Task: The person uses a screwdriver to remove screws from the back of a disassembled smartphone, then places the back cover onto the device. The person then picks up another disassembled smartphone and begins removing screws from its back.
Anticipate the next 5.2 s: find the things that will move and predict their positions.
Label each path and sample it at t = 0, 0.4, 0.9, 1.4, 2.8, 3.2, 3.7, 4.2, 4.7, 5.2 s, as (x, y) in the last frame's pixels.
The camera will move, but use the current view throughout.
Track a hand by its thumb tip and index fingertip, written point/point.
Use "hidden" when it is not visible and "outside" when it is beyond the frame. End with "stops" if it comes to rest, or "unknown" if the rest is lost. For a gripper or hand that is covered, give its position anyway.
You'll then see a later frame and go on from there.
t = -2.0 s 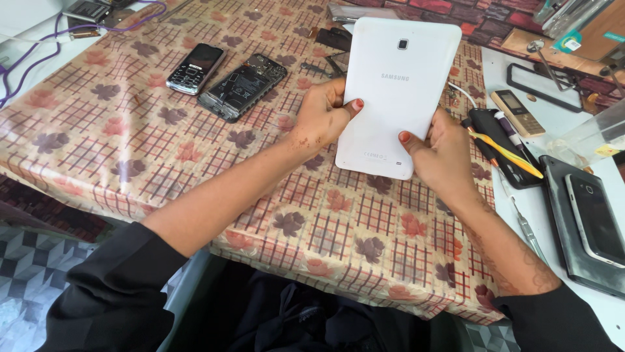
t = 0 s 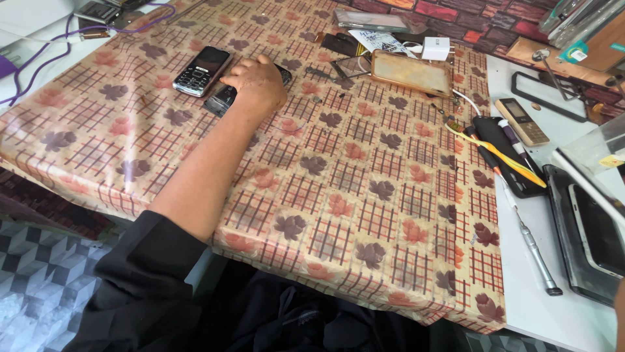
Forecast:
white Samsung tablet with cracked screen: (596, 191) (593, 212) (596, 214) stops
black disassembled smartphone with exposed battery: (246, 90) (248, 90) (263, 89) (278, 87) (368, 179) (382, 168) stops
silver precision screwdriver: (535, 252) (535, 252) (535, 252) (535, 252) (549, 264) (531, 256) (448, 239) (474, 218) (401, 112) (370, 130)
left hand: (272, 99)/(252, 63) (274, 98)/(254, 62) (289, 86)/(258, 42) (299, 74)/(266, 47) (344, 210)/(380, 150) (371, 199)/(386, 149) (366, 198)/(375, 168) (311, 105)/(320, 102) (321, 129)/(324, 121) (320, 132)/(324, 120)
right hand: (602, 253)/(612, 244) (606, 265)/(611, 246) (589, 268)/(591, 239) (543, 269)/(561, 255) (543, 268)/(554, 262) (534, 267)/(543, 258) (480, 259)/(460, 231) (510, 212)/(490, 195) (383, 113)/(380, 104) (361, 134)/(356, 127)

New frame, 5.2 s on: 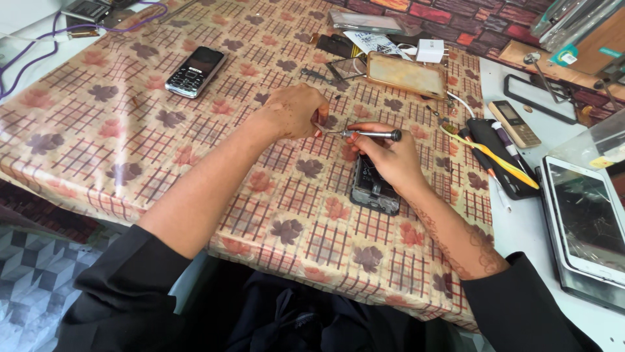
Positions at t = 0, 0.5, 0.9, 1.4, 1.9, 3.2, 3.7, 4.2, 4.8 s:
silver precision screwdriver: (365, 133) (366, 131) (432, 105) (447, 109) (442, 113) (451, 106) (443, 106) (438, 111) (426, 116)
left hand: (316, 134)/(319, 122) (314, 134)/(320, 121) (342, 130)/(339, 119) (370, 173)/(381, 142) (370, 174)/(379, 147) (376, 177)/(391, 131) (375, 180)/(383, 147) (375, 192)/(384, 163) (373, 190)/(371, 161)
right hand: (357, 137)/(351, 130) (358, 133)/(352, 126) (422, 103)/(416, 104) (443, 115)/(446, 106) (443, 117)/(452, 107) (437, 111)/(483, 90) (431, 111)/(478, 91) (427, 115)/(473, 93) (412, 118)/(454, 105)

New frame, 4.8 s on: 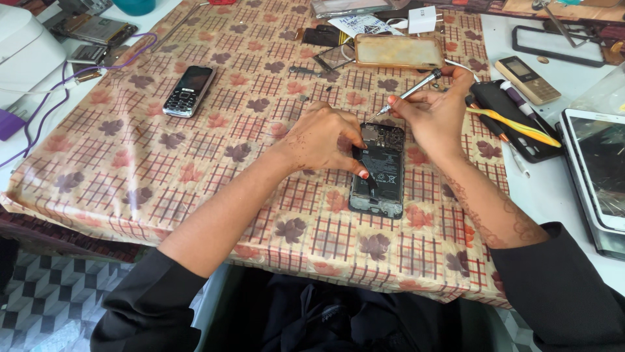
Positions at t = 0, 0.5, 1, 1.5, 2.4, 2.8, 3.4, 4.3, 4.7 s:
silver precision screwdriver: (410, 92) (406, 94) (406, 94) (406, 93) (397, 89) (371, 98) (368, 98) (377, 92) (368, 100)
left hand: (362, 179)/(358, 149) (362, 179)/(358, 149) (363, 179)/(357, 150) (362, 178)/(358, 149) (362, 179)/(357, 149) (362, 179)/(357, 149) (357, 179)/(350, 147) (359, 172)/(354, 128) (357, 170)/(355, 122)
right hand: (395, 97)/(436, 74) (392, 98)/(433, 75) (392, 97)/(433, 74) (391, 98)/(432, 75) (384, 100)/(422, 62) (360, 109)/(383, 70) (361, 105)/(378, 71) (363, 101)/(394, 64) (358, 107)/(382, 66)

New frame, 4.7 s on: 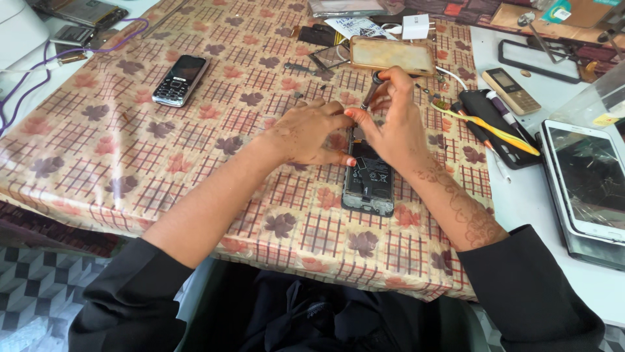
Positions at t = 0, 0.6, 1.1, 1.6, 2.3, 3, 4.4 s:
silver precision screwdriver: (367, 100) (373, 93) (377, 91) (371, 91) (373, 93) (360, 107) (383, 101)
left hand: (352, 169)/(351, 122) (287, 116)/(310, 115) (299, 123)/(311, 123) (302, 125)/(314, 125) (309, 117)/(321, 113) (306, 121)/(318, 114) (360, 180)/(354, 118)
right hand: (356, 106)/(383, 68) (369, 99)/(392, 61) (363, 101)/(397, 60) (356, 104)/(387, 64) (369, 100)/(391, 67) (347, 121)/(379, 93) (374, 106)/(410, 70)

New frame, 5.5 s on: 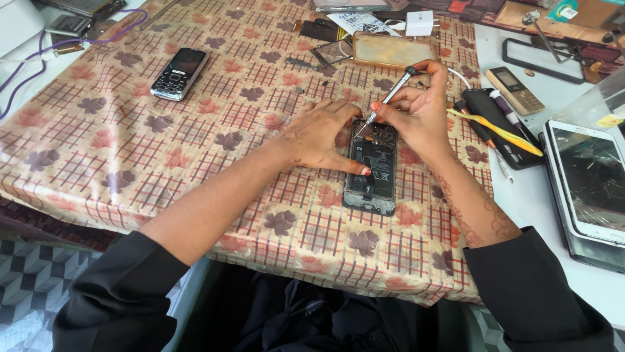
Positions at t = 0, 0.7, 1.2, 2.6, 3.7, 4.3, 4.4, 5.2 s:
silver precision screwdriver: (387, 100) (387, 99) (387, 100) (388, 99) (387, 101) (388, 97) (385, 97) (372, 102)
left hand: (363, 178)/(356, 115) (363, 178)/(356, 116) (363, 178)/(356, 115) (363, 178)/(356, 114) (363, 178)/(357, 114) (365, 178)/(357, 113) (363, 178)/(356, 116) (361, 192)/(365, 111)
right hand: (377, 104)/(413, 68) (378, 104)/(414, 68) (378, 104)/(414, 68) (377, 102)/(414, 69) (376, 104)/(414, 71) (373, 107)/(413, 67) (378, 107)/(410, 67) (365, 116)/(391, 81)

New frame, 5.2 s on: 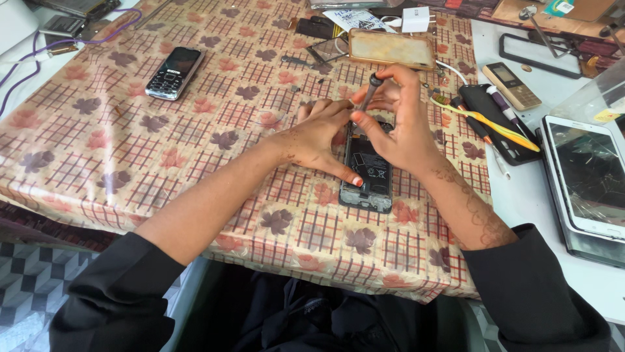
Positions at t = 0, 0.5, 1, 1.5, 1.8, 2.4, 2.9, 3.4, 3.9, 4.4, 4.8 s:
silver precision screwdriver: (365, 101) (369, 96) (369, 98) (364, 97) (363, 101) (367, 97) (358, 103) (360, 101) (344, 113) stops
left hand: (355, 190)/(359, 109) (357, 174)/(356, 113) (343, 181)/(353, 116) (347, 182)/(353, 113) (319, 118)/(323, 105) (345, 155)/(325, 138) (362, 176)/(334, 146) (359, 175)/(352, 119) (296, 106)/(308, 99) (297, 114)/(310, 106) (300, 117)/(313, 106)
right hand: (358, 115)/(383, 79) (361, 102)/(387, 69) (358, 110)/(388, 70) (356, 110)/(381, 67) (356, 114)/(383, 75) (356, 108)/(385, 68) (350, 117)/(374, 75) (347, 117)/(376, 74) (340, 122)/(368, 101) (337, 125)/(360, 108) (339, 123)/(362, 105)

